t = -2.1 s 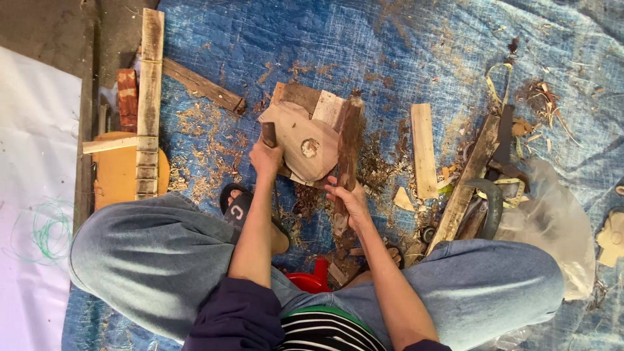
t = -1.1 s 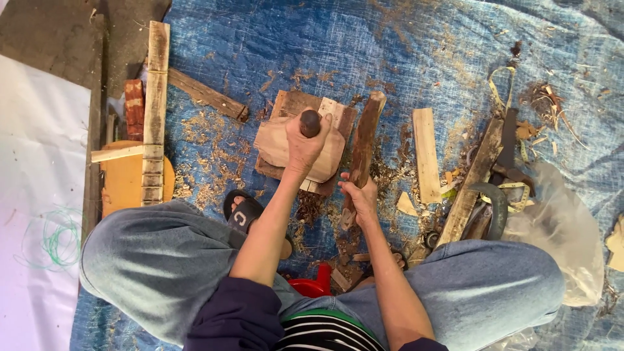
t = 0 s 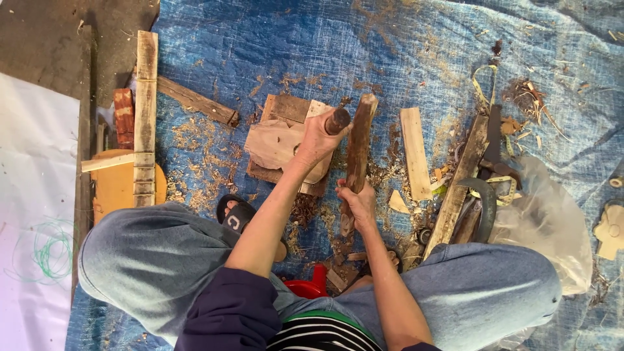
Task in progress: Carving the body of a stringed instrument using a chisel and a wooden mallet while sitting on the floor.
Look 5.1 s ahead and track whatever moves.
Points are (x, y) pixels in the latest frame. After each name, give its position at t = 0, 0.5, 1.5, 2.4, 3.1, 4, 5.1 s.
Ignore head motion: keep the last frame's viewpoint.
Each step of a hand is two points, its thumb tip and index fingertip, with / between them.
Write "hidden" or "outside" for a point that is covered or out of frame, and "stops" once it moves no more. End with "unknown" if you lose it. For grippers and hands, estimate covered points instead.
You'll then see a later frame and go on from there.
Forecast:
flat wooden instrument body with round hole: (285, 148) (285, 148) (285, 148) (285, 148) (285, 148) (290, 143) (339, 155)
chisel with dark wooden handle: (331, 126) (331, 127) (339, 124) (349, 137) (352, 181) (246, 146) (281, 142)
long wooden club mallet: (357, 161) (358, 161) (365, 160) (379, 124) (473, 126) (353, 166) (403, 176)
left hand: (353, 127)/(345, 126) (351, 128)/(345, 127) (357, 125)/(350, 126) (359, 142)/(358, 139) (360, 176)/(359, 178) (259, 141)/(251, 144) (294, 128)/(290, 133)
right hand: (337, 190)/(341, 181) (340, 192)/(344, 182) (346, 192)/(354, 186) (374, 175)/(382, 162) (422, 175)/(434, 166) (338, 180)/(340, 171) (376, 189)/(383, 180)

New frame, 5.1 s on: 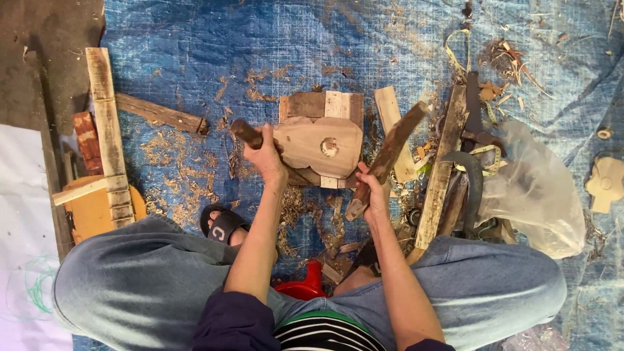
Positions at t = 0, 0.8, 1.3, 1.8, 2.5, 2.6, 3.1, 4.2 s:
chisel with dark wooden handle: (255, 141) (319, 128) (328, 125) (342, 126) (361, 129) (373, 132) (375, 135) (360, 124)
long wooden club mallet: (387, 158) (381, 157) (380, 156) (378, 158) (537, 130) (576, 167) (447, 126) (469, 119)
left hand: (267, 125)/(263, 130) (345, 118)/(334, 121) (352, 112)/(343, 124) (365, 111)/(352, 126) (379, 126)/(373, 128) (387, 135)/(381, 130) (386, 139)/(381, 135) (380, 132)/(374, 128)
right hand: (361, 175)/(368, 164) (356, 177)/(361, 167) (355, 176)/(361, 167) (354, 177)/(361, 166) (441, 179)/(469, 168) (469, 173)/(514, 166) (410, 185)/(428, 170) (397, 182)/(410, 165)

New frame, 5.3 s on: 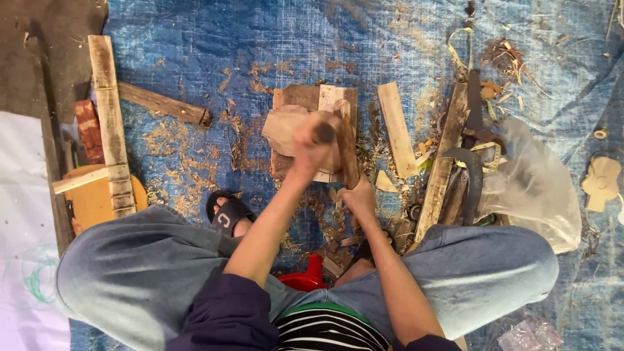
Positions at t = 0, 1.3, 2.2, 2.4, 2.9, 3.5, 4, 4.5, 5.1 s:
chisel with dark wooden handle: (322, 135) (291, 129) (309, 118) (305, 117) (311, 116) (331, 108) (251, 116) (252, 137) (256, 136)
long wooden club mallet: (348, 156) (353, 159) (353, 161) (354, 161) (355, 160) (363, 152) (373, 151) (353, 151) (364, 161)
left hand: (340, 130)/(333, 134) (311, 112)/(306, 124) (330, 106)/(321, 115) (325, 103)/(318, 114) (333, 105)/(322, 116) (349, 102)/(339, 107) (267, 120)/(258, 119) (266, 142)/(263, 146) (269, 143)/(265, 147)
right hand: (344, 192)/(352, 178) (344, 191)/(348, 187) (344, 193)/(348, 189) (345, 192)/(349, 188) (345, 192)/(349, 188) (349, 184)/(355, 181) (351, 174)/(357, 169) (335, 175)/(342, 167) (347, 174)/(352, 170)

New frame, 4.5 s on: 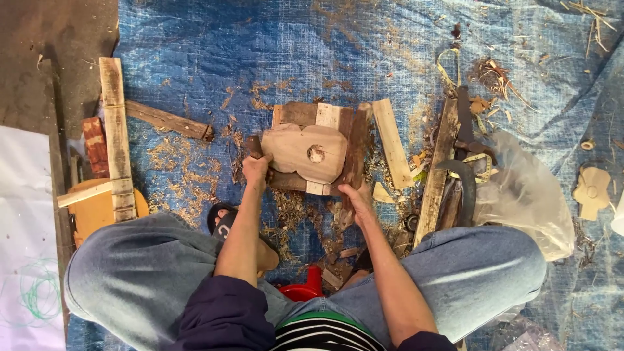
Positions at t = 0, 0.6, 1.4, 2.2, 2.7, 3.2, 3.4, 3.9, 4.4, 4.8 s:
flat wooden instrument body with round hole: (304, 152) (307, 153) (314, 156) (345, 158) (351, 158) (357, 146) (356, 143) (359, 138) (366, 140) (370, 141)
chisel with dark wooden handle: (255, 151) (260, 149) (260, 142) (259, 136) (260, 136) (261, 135) (253, 151) (271, 135) (256, 141) (256, 141)
long wooden club mallet: (353, 164) (365, 174) (369, 184) (358, 219) stops
left hand: (269, 157)/(265, 160) (271, 158)/(268, 161) (277, 149)/(270, 147) (293, 139)/(282, 124) (298, 141)/(288, 122) (292, 130)/(282, 123) (263, 139)/(255, 142) (319, 138)/(293, 137) (366, 169)/(352, 151) (376, 172)/(364, 165)
right hand: (337, 188)/(343, 180) (348, 187)/(353, 183) (348, 170)/(352, 168) (367, 160)/(369, 159) (367, 164)/(374, 158) (377, 161)/(383, 158) (373, 165)/(380, 162) (374, 163)/(377, 160) (376, 162)/(379, 154) (377, 160)/(377, 162)

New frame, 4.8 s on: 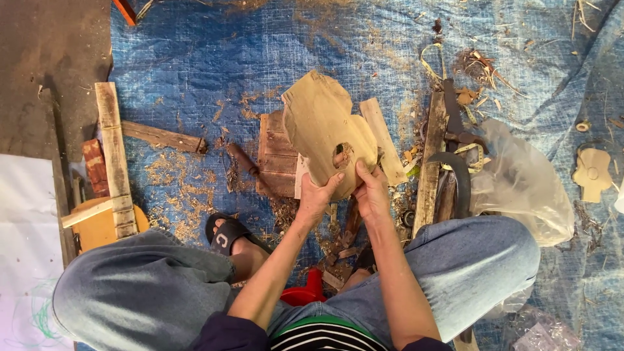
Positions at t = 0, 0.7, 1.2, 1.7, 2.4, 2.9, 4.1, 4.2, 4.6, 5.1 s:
flat wooden instrument body with round hole: (328, 135) (334, 120) (363, 125) (362, 137) (353, 133) (355, 129) (348, 143) (344, 143) (334, 144) (320, 137)
small white glue bottle: hidden (81, 307) (81, 307) (122, 321) outside outside (116, 301) (115, 303) (114, 311) (91, 316)
left hand: (352, 170)/(342, 165) (327, 192)/(284, 154) (115, 291)/(94, 314) (123, 317)/(109, 319) outside outside (115, 299)/(89, 310) (116, 300)/(89, 310) (118, 307)/(81, 324) (27, 338)/outside
right hand: (361, 162)/(362, 165) (365, 149)/(358, 151) (381, 150)/(374, 149) (381, 154)/(380, 156) (371, 152)/(370, 153) (372, 150)/(372, 150) (366, 163)/(367, 163) (362, 163)/(363, 162) (350, 166)/(351, 161) (343, 169)/(343, 162)

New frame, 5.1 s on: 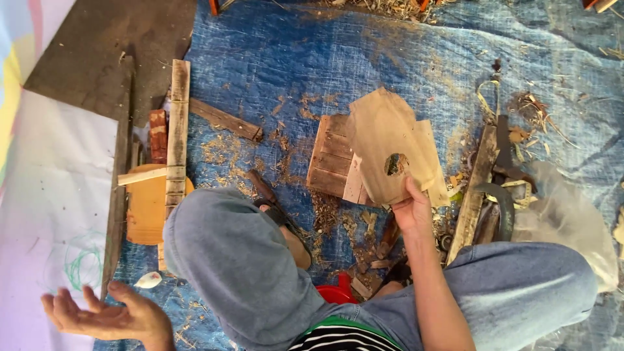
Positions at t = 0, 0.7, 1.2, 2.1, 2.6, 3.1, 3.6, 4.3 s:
flat wooden instrument body with round hole: (390, 146) (384, 151) (386, 148) (374, 179) (367, 174) (361, 202) (369, 197) (362, 201)
left hand: (118, 290)/(63, 297) (200, 306)/(199, 307) (260, 218)/(236, 199) (334, 152)/(325, 164) (315, 155)/(309, 162) (371, 186)/(356, 171) (374, 189)/(357, 172) (369, 188)/(367, 156)
right hand: (410, 180)/(409, 173) (406, 179)/(406, 175) (412, 181)/(415, 175) (397, 181)/(407, 170) (402, 175)/(404, 168) (389, 182)/(389, 184) (393, 184)/(393, 183) (380, 185)/(384, 181)

